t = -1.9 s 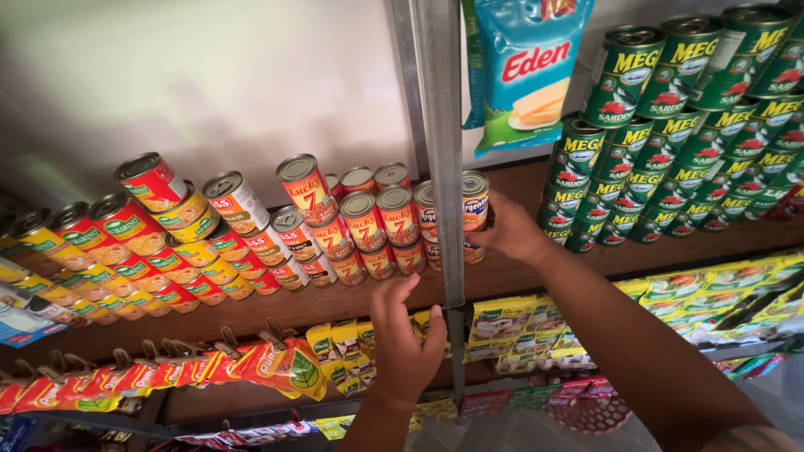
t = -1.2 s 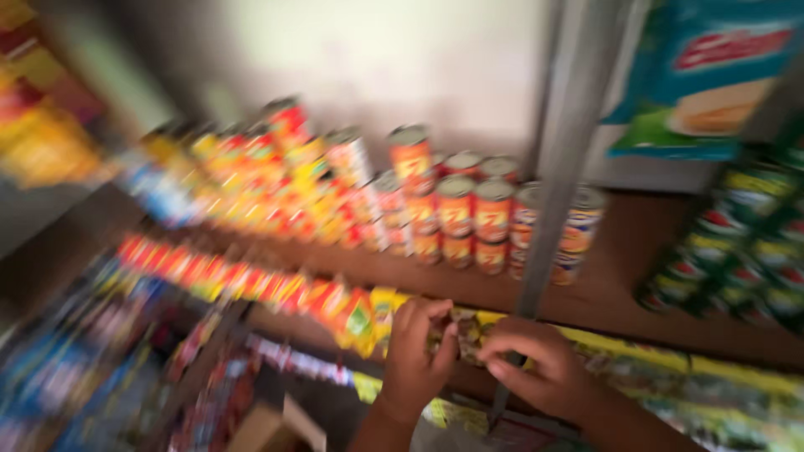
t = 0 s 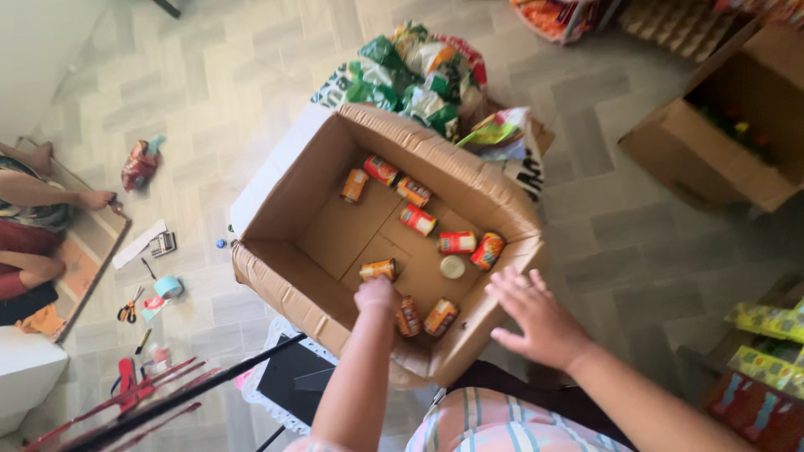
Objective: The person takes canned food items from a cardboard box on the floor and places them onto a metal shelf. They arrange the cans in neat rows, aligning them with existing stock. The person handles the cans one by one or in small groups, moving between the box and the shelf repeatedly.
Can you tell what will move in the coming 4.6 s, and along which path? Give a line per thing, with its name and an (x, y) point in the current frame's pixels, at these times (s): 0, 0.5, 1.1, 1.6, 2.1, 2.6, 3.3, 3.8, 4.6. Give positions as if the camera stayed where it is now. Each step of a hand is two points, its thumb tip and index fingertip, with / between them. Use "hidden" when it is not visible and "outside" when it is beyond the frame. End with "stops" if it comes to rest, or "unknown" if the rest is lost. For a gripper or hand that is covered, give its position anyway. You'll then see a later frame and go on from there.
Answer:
orange Mega can: (408, 316) (449, 310) (517, 300) (641, 359) (552, 347) (531, 333) (519, 312) (615, 325) outside
orange Mega can: (378, 270) (378, 270) (378, 270) (389, 271) (399, 272) (409, 274) (444, 276) (512, 305) outside
left hand: (393, 292)/(382, 284) (417, 293)/(413, 259) (490, 266)/(495, 255) (589, 298)/(603, 288) (405, 272)/(404, 262) (419, 281)/(407, 266) (427, 272)/(468, 269) (513, 312)/(511, 261) outside
right hand: (495, 333)/(491, 287) (447, 300)/(449, 286) (520, 287)/(502, 280) (700, 368)/(644, 324) (544, 349)/(541, 327) (538, 314)/(510, 309) (540, 286)/(504, 289) (657, 304)/(585, 288) outside

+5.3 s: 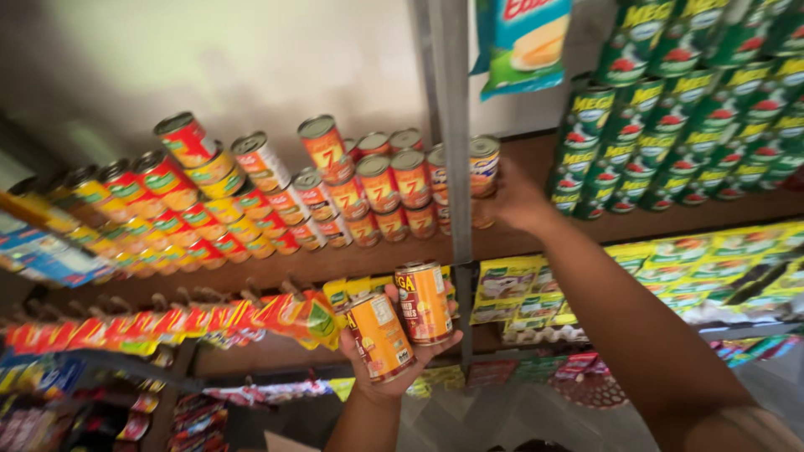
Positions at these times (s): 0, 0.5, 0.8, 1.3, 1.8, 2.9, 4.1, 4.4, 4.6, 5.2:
orange Mega can: (379, 336) (375, 354) outside outside hidden hidden outside outside outside outside
orange Mega can: (423, 304) (413, 316) (331, 425) outside outside outside (352, 397) outside outside outside
orange Argentina can: (484, 166) (485, 177) (445, 266) outside hidden hidden hidden hidden hidden hidden
orange Argentina can: (484, 211) (483, 222) (398, 324) outside outside outside stops
red-orange Argentina can: (438, 172) hidden hidden hidden hidden hidden (370, 206) (372, 210) (356, 315) outside
red-orange Argentina can: (445, 216) hidden hidden hidden hidden hidden (378, 251) (379, 258) (405, 260) outside
left hand: (340, 333)/(393, 290) (337, 355)/(383, 305) outside/(285, 450) unknown
right hand: (470, 208)/(480, 163) (475, 214)/(488, 194) (428, 326)/(422, 289) outside outside outside (369, 247)/(369, 226) (361, 253)/(361, 227) (322, 304)/(320, 279) outside

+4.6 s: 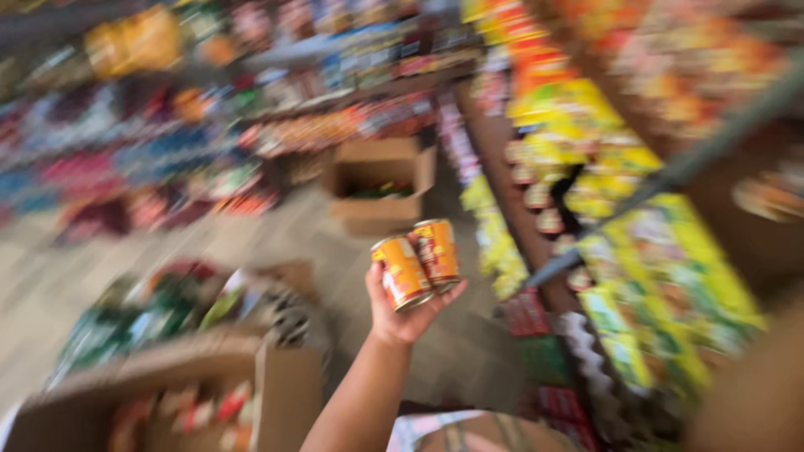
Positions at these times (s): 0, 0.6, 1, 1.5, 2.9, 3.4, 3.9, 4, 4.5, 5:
orange Mega can: (402, 271) (218, 427) outside outside hidden (176, 450) (176, 450) (176, 450) hidden hidden
orange Mega can: (436, 252) (210, 395) outside outside (206, 431) (206, 431) (206, 431) (206, 431) hidden hidden
red-orange Argentina can: (657, 179) (315, 299) outside outside outside outside outside outside hidden hidden
red-orange Argentina can: (766, 197) (318, 349) (224, 450) (239, 447) (239, 447) (239, 447) (239, 447) (239, 447) hidden hidden
red Bingo can: (221, 379) (221, 379) (221, 379) hidden (161, 340) (169, 326) (234, 369) (257, 365) (492, 234) outside
red Bingo can: (294, 363) (294, 363) (294, 363) (294, 363) (212, 332) (234, 315) (263, 325) (282, 318) (493, 211) (639, 148)
red Bingo can: (158, 378) (158, 378) (158, 378) (158, 378) (191, 356) (165, 357) hidden hidden hidden (704, 122)
red Bingo can: (220, 386) (220, 386) (220, 386) (220, 386) (220, 386) (194, 366) (242, 351) (271, 332) (461, 194) (625, 111)
left hand: (372, 262)/(415, 235) (197, 420)/(207, 398) outside outside/(137, 451) (204, 376)/(201, 349) (196, 378)/(188, 359) (218, 362)/(252, 332) (251, 334)/(283, 310) (450, 186)/(492, 185) (621, 84)/(679, 99)
right hand: (647, 141)/(675, 122) (298, 342)/(300, 331) outside (219, 388)/(224, 374) (214, 318)/(198, 333) (240, 298)/(211, 317) (264, 406)/(253, 357) (282, 407)/(270, 360) (469, 282)/(479, 234) outside

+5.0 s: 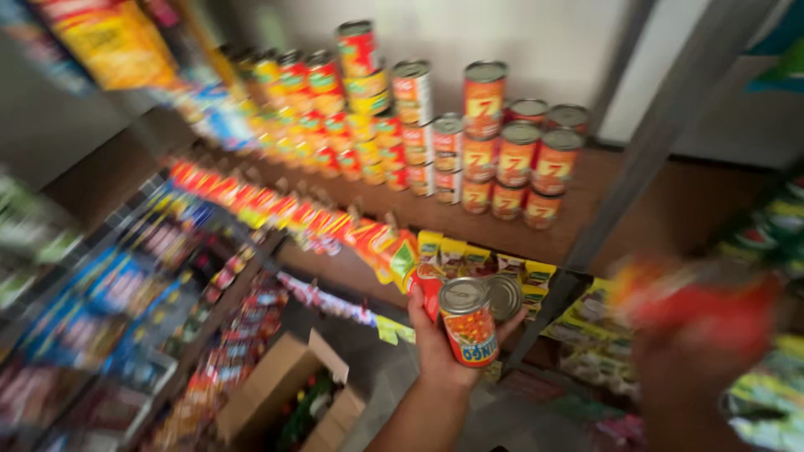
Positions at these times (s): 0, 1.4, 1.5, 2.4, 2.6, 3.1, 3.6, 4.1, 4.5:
red Bingo can: (691, 308) (606, 173) (605, 171) (578, 156) stops
red Bingo can: (469, 321) (500, 238) (501, 238) (667, 155) (629, 116) (598, 143) (601, 131) stops
red Bingo can: (500, 298) (538, 212) (539, 212) (506, 209) (507, 215) (507, 215) (509, 209) (513, 213) (514, 217)
red Bingo can: (430, 293) (458, 208) (458, 208) (453, 208) (454, 212) (461, 215) stops
left hand: (411, 285)/(459, 270) (442, 207)/(487, 198) (442, 206)/(488, 197) (436, 205)/(468, 187) (438, 210)/(470, 194) (450, 213)/(479, 196) (453, 210)/(481, 191) (454, 208)/(488, 193) (452, 214)/(484, 197)
right hand: (700, 309)/(707, 285) (611, 177)/(614, 155) (616, 176)/(621, 154) (676, 168)/(727, 120) (598, 141)/(620, 101) (602, 169)/(615, 158) (600, 170)/(604, 143) (596, 173)/(602, 153) (592, 176)/(599, 157)

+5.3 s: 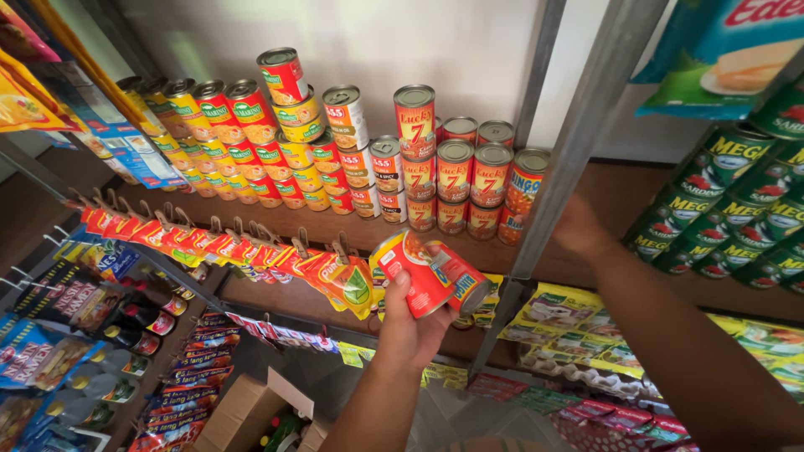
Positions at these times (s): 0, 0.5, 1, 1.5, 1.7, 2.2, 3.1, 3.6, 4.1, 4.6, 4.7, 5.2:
red Bingo can: (460, 279) (459, 280) (465, 280) (505, 272) (565, 267) (569, 276) (602, 133) (545, 139) (558, 139) (544, 146) stops
red Bingo can: (412, 272) (412, 274) (414, 272) (449, 293) (433, 286) (554, 359) (453, 298) (436, 300) (439, 296) (479, 281) (499, 294) (553, 295)
left hand: (399, 272)/(432, 252) (398, 272)/(432, 252) (403, 271)/(434, 248) (423, 289)/(462, 255) (405, 288)/(462, 266) (568, 401)/(556, 306) (468, 326)/(467, 259) (448, 323)/(452, 270) (451, 316)/(458, 272) (472, 280)/(475, 255) (478, 290)/(494, 262) (539, 337)/(516, 280)
right hand: (522, 222)/(534, 211) (537, 205)/(537, 190) (522, 210)/(530, 191) (502, 304)/(511, 253) (566, 297)/(568, 240) (576, 290)/(566, 248) (586, 146)/(601, 134) (539, 168)/(539, 139) (551, 175)/(554, 141) (517, 321)/(530, 272) (504, 347)/(526, 278) (590, 331)/(604, 255)

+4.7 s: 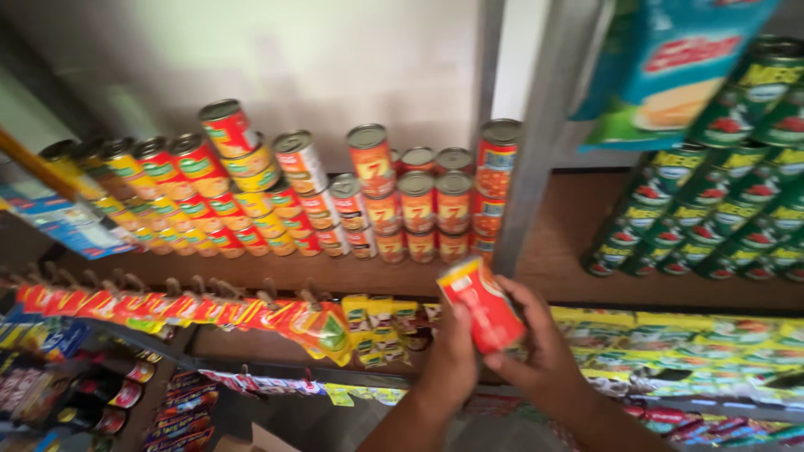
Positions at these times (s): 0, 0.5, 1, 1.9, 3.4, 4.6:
red Bingo can: (480, 305) (531, 299) (526, 234) (517, 243) hidden hidden
left hand: (459, 304)/(470, 274) (523, 343)/(494, 290) (489, 322)/(469, 289) (461, 336)/(449, 309) outside outside
right hand: (491, 357)/(503, 286) (570, 330)/(572, 255) (518, 253)/(528, 214) (511, 268)/(519, 230) outside outside

